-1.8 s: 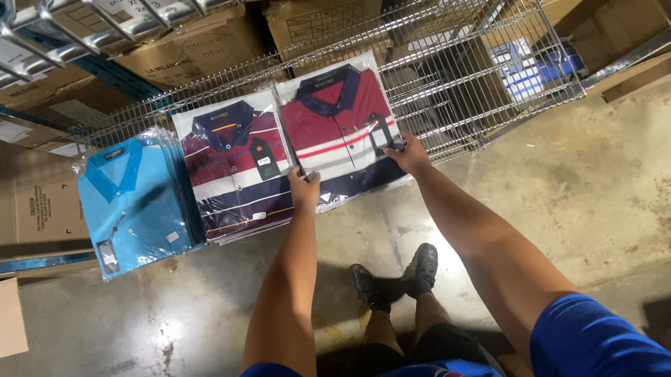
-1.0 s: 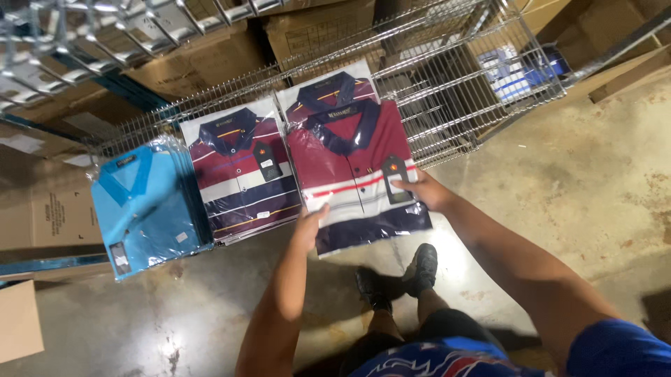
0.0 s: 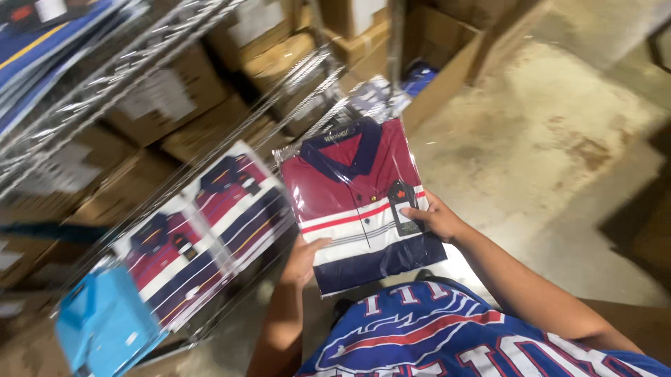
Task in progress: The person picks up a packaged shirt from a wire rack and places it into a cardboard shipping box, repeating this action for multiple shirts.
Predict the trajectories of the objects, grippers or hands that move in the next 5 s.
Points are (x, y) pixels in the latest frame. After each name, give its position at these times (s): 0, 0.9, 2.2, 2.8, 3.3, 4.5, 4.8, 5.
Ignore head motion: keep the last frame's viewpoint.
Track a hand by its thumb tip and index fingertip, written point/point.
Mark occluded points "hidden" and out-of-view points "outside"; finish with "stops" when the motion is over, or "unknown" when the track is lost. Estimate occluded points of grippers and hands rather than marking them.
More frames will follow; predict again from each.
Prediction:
packaged maroon polo with white band, red stripe and navy hem: (361, 205) (586, 77) outside outside outside outside outside outside
left hand: (327, 240)/(315, 224) (496, 138)/(490, 130) outside outside outside outside outside outside
right hand: (399, 215)/(397, 194) (604, 124)/(617, 110) outside outside outside outside outside outside

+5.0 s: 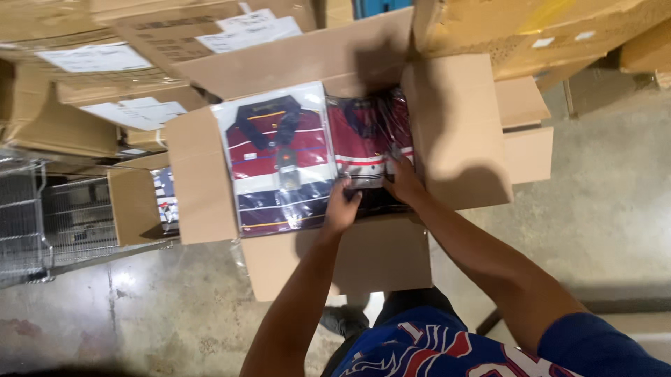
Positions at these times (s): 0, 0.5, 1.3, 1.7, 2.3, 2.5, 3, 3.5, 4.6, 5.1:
packaged maroon polo with white band, red stripe and navy hem: (367, 150) (371, 166) stops
left hand: (358, 194)/(345, 180) (203, 364)/(202, 359) outside outside outside outside outside outside outside outside
right hand: (380, 181)/(387, 153) (304, 290)/(301, 270) outside outside outside outside outside outside outside outside

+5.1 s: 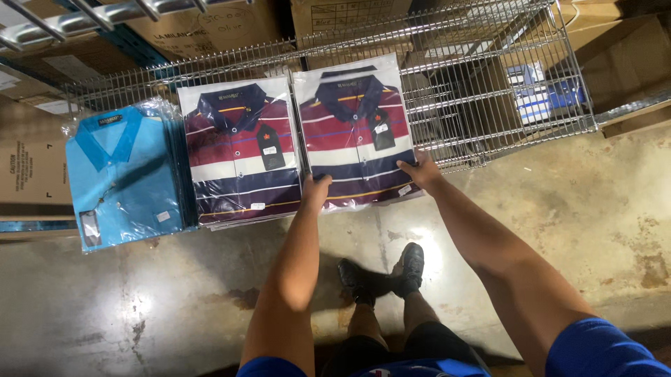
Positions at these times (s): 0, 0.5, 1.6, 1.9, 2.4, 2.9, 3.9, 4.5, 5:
packaged maroon, white and navy striped polo: (356, 141) (382, 177) (536, 224) (609, 251) outside outside outside outside outside
left hand: (335, 178)/(327, 177) (346, 220)/(334, 212) (450, 268)/(422, 229) (509, 256)/(502, 221) outside outside outside outside outside
right hand: (392, 160)/(399, 154) (426, 208)/(421, 180) (595, 269)/(578, 247) (645, 314)/(648, 305) outside outside outside outside outside

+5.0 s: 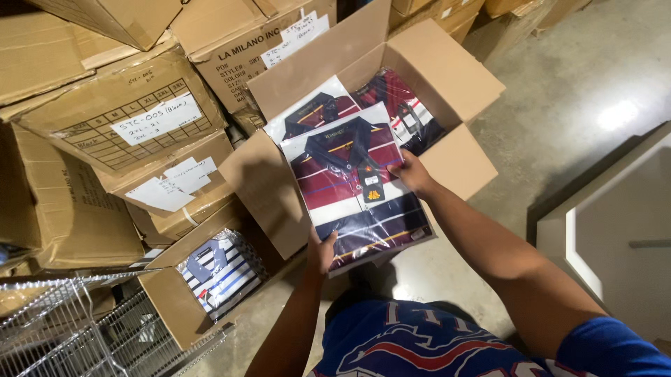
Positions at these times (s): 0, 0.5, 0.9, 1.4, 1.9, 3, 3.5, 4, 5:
packaged maroon, white and navy striped polo: (356, 188) (338, 152) (334, 145) (332, 132) (338, 134) hidden hidden hidden hidden
left hand: (339, 228)/(317, 216) (327, 192)/(308, 184) (326, 190)/(312, 188) (341, 180)/(313, 178) (353, 193)/(332, 187) outside outside outside outside
right hand: (387, 166)/(387, 151) (364, 124)/(367, 119) (356, 116)/(358, 112) (341, 126)/(338, 93) (346, 147)/(338, 112) outside outside outside outside

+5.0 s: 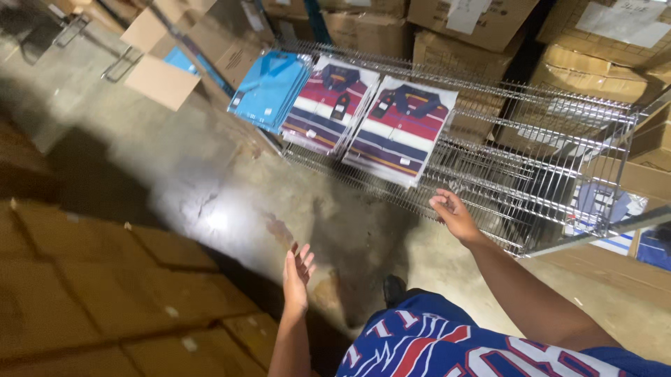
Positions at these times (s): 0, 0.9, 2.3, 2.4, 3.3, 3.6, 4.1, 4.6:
packaged maroon, white and navy striped polo: (401, 131) (401, 131) (402, 123) (400, 130) (368, 154) (380, 176) (493, 252) outside
left hand: (289, 255)/(296, 243) (343, 127)/(345, 135) (369, 147)/(368, 143) (371, 143)/(367, 146) (323, 166)/(328, 166) (325, 183)/(331, 181) (410, 234)/(412, 231) (539, 318)/(543, 320)
right hand: (432, 201)/(434, 190) (402, 141)/(415, 148) (413, 149)/(425, 155) (411, 157)/(420, 159) (375, 178)/(396, 180) (401, 190)/(409, 190) (530, 294)/(538, 294) outside

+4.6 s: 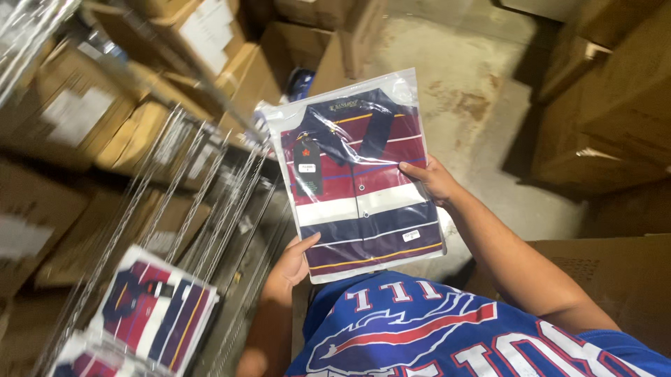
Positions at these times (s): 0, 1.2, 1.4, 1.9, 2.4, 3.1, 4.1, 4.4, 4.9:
packaged maroon, white and navy striped polo: (356, 178) outside outside outside outside outside outside outside outside
left hand: (316, 236)/(320, 229) outside outside outside outside outside outside (376, 3)/(366, 12) (470, 85)/(470, 97)
right hand: (397, 164)/(398, 155) outside outside outside outside outside outside outside outside

